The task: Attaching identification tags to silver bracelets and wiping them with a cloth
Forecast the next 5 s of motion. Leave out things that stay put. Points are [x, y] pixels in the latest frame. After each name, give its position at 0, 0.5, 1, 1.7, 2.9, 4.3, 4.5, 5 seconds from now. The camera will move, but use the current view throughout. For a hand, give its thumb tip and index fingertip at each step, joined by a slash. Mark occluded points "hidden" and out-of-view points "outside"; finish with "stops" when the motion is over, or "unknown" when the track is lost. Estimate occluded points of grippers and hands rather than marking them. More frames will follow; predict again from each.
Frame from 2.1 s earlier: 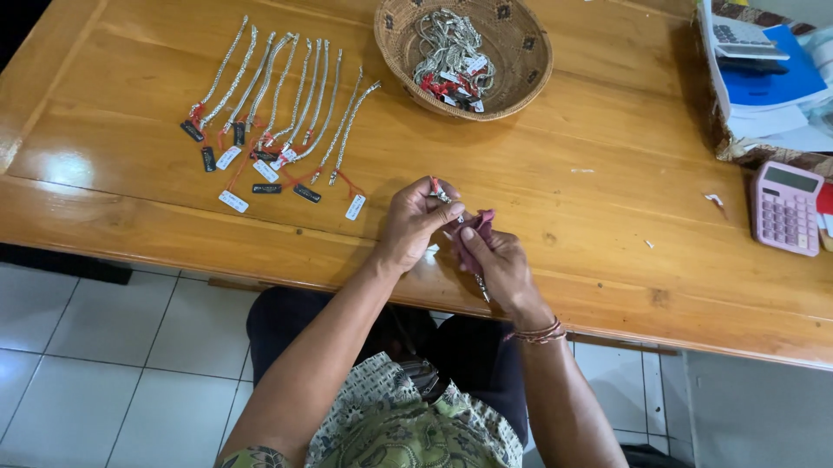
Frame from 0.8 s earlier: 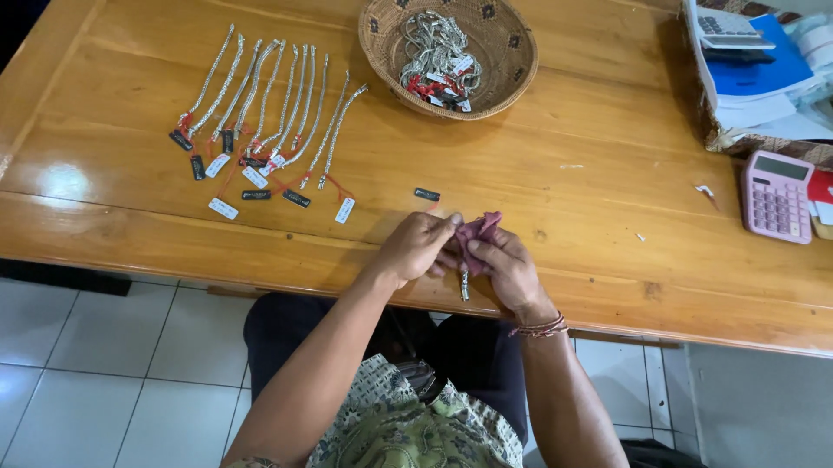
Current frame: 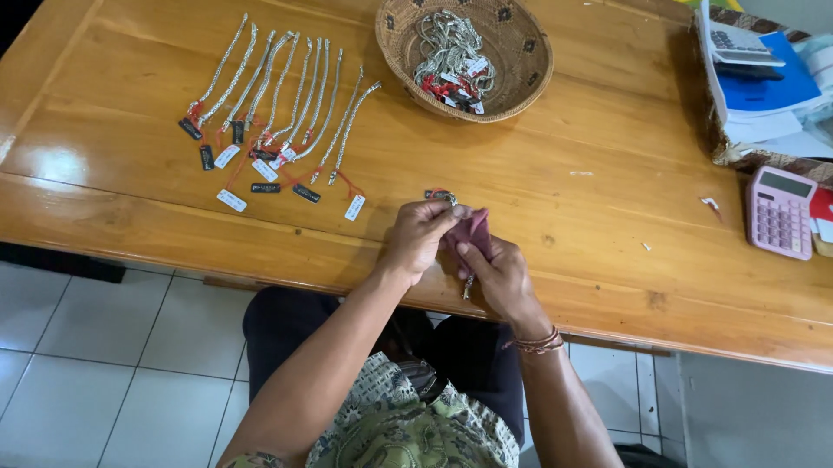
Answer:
maroon polishing cloth: [471, 237] [460, 237] [447, 259] [459, 249] [456, 273] [455, 261] [461, 276] [469, 269]
thick silver bracelet with black tag: [459, 234] [457, 243] [452, 241] [456, 245] [447, 237] [443, 230] stops
left hand: [467, 209]/[469, 217] [456, 207]/[460, 216] [454, 204]/[461, 208] [458, 227]/[468, 208] [445, 216]/[452, 200] [444, 211]/[448, 196] stops
right hand: [458, 245]/[457, 266] [452, 249]/[452, 273] [449, 261]/[449, 274] [454, 244]/[447, 255] [441, 286]/[432, 274] [465, 267]/[461, 278] [455, 282]/[441, 283] [452, 282]/[444, 273]

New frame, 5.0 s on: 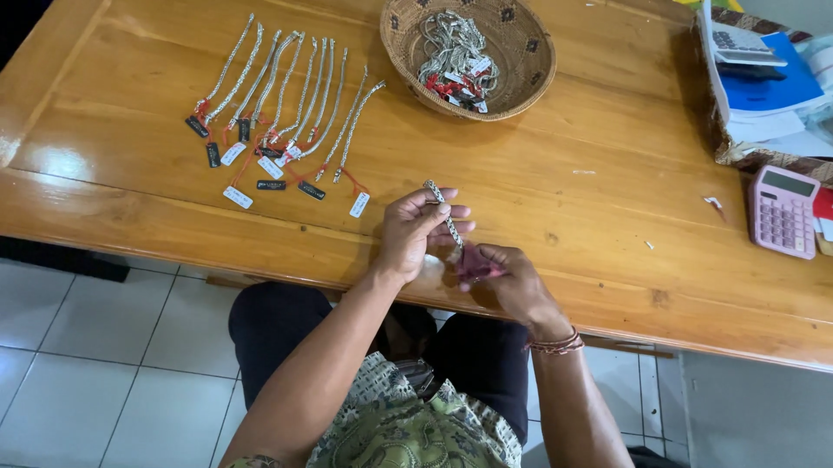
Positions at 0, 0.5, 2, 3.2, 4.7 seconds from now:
maroon polishing cloth: [476, 265] [477, 254] [499, 279] [455, 273] [457, 267]
left hand: [449, 204]/[454, 190] [466, 229]/[455, 177] [458, 222]/[461, 215] [460, 233]/[467, 222] [457, 224]/[470, 227]
right hand: [459, 278]/[451, 269] [483, 262]/[473, 265] [486, 281]/[473, 273] [464, 260]/[460, 250] [455, 245]/[450, 261]

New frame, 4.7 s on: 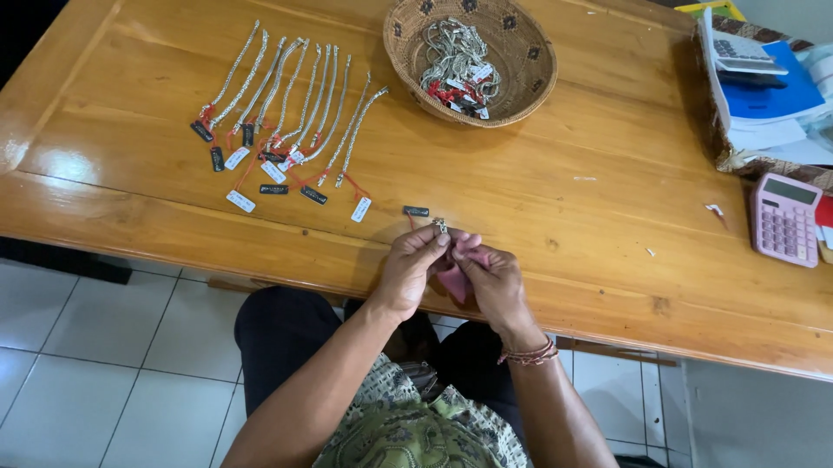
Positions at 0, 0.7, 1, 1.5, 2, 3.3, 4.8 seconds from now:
maroon polishing cloth: [457, 273] [462, 268] [453, 282] [449, 279] [458, 282] [459, 281] [462, 290]
left hand: [457, 230]/[470, 233] [460, 234]/[467, 251] [457, 234]/[469, 238] [460, 238]/[470, 239] [464, 240]/[474, 244] [461, 245]/[473, 251] [458, 248]/[472, 251]
right hand: [455, 251]/[450, 266] [448, 257]/[446, 263] [449, 267]/[447, 264] [453, 276]/[456, 270] [458, 259]/[456, 284] [452, 264]/[452, 281] [462, 273]/[456, 277]

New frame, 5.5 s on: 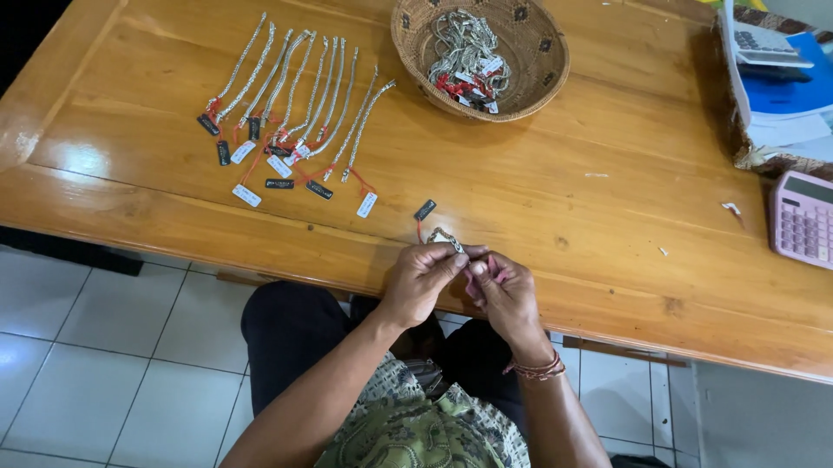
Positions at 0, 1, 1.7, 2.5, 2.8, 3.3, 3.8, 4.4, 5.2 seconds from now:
maroon polishing cloth: [479, 279] [497, 247] [493, 259] [487, 263] [491, 262] [489, 258] [494, 261] [493, 256] [560, 134]
thick silver bracelet with black tag: [454, 244] [486, 259] [392, 146] [397, 116] [385, 108] [371, 124] [363, 99] [361, 91] [361, 91]
round woven basket of bracelets: [480, 53] [480, 53] [480, 53] [480, 53] [480, 53] [480, 53] [480, 53] [480, 53] [480, 82]
silver bracelet with white tag: [359, 129] [359, 129] [359, 129] [368, 113] [372, 106] [359, 140] [352, 108] [345, 100] [345, 100]
left hand: [480, 250]/[478, 274] [485, 249]/[472, 251] [396, 124]/[400, 110] [412, 110]/[401, 87] [396, 174]/[382, 127] [389, 131]/[390, 88] [385, 96]/[375, 49] [378, 195]/[369, 154] [491, 134]/[474, 133]
right hand: [472, 263]/[470, 281] [514, 245]/[493, 261] [500, 260]/[488, 276] [497, 265]/[482, 276] [496, 262]/[479, 270] [496, 259]/[488, 276] [502, 262]/[487, 265] [501, 254]/[488, 254] [546, 128]/[547, 119]

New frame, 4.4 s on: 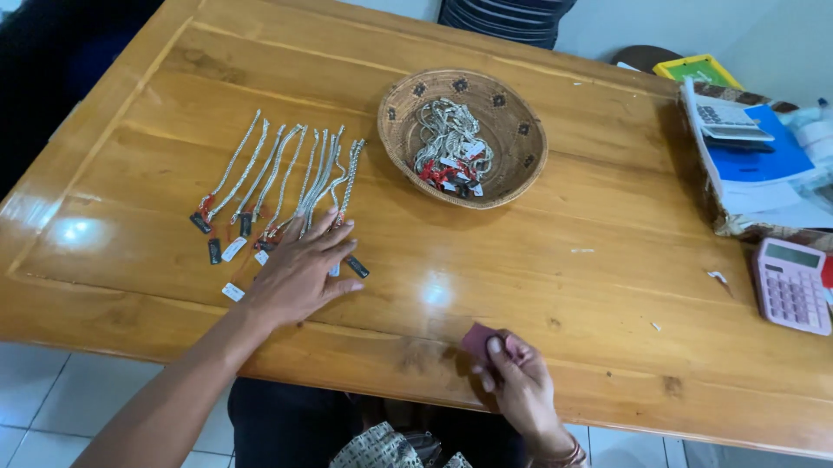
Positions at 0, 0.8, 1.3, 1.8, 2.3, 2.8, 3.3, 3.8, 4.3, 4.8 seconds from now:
maroon polishing cloth: [483, 342] [541, 216] [541, 218] [540, 218] [539, 216] [561, 210] [532, 229] [555, 260] [568, 299] [419, 293]
thin silver bracelet with black tag: hidden hidden hidden [497, 146] [527, 135] [589, 120] [603, 154] [484, 278] [475, 294] [478, 294]
round woven basket of bracelets: [462, 138] [463, 163] [457, 165] [457, 166] [457, 164] [462, 163] stops
left hand: [364, 285]/[356, 241] [473, 221]/[458, 217] [458, 144]/[454, 157] [484, 124]/[484, 135] [522, 106]/[527, 111] [586, 90]/[587, 85] [643, 128]/[644, 122] [431, 297]/[428, 301] [412, 321]/[409, 310] [418, 315]/[412, 320]
right hand: [491, 340]/[477, 339] [527, 210]/[527, 201] [529, 207]/[527, 206] [531, 208]/[527, 207] [534, 207]/[530, 207] [559, 198]/[557, 184] [508, 220]/[509, 212] [556, 261]/[556, 267] [576, 302]/[568, 273] [424, 306]/[414, 305]

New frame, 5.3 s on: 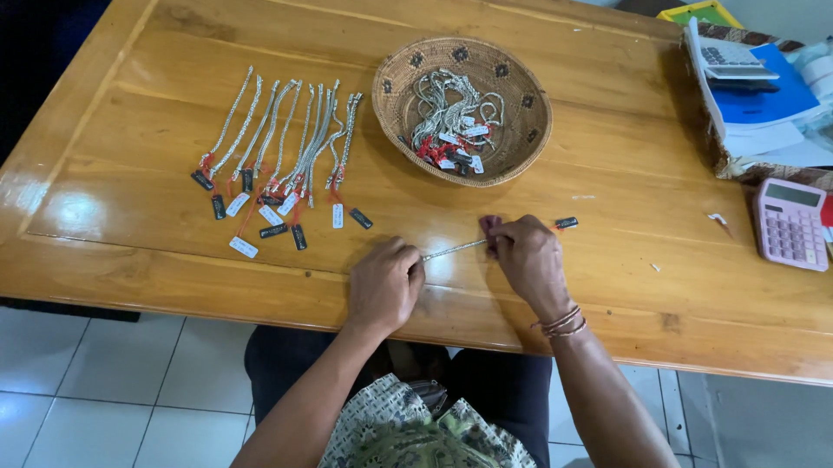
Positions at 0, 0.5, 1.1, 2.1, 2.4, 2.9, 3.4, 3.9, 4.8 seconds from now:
maroon polishing cloth: [491, 230] [429, 243] [446, 242] [495, 222] [429, 248] [438, 237] [495, 224] [512, 224] [424, 244]
thin silver bracelet with black tag: [469, 244] [487, 239] [472, 243] [472, 245] [487, 239] [478, 240] [472, 243] [477, 242] [483, 240]
right hand: [501, 239]/[492, 235] [433, 259]/[425, 252] [456, 251]/[448, 243] [502, 236]/[503, 230] [438, 262]/[433, 258] [447, 251]/[443, 244] [495, 234]/[497, 227] [520, 236]/[520, 229] [430, 261]/[427, 252]

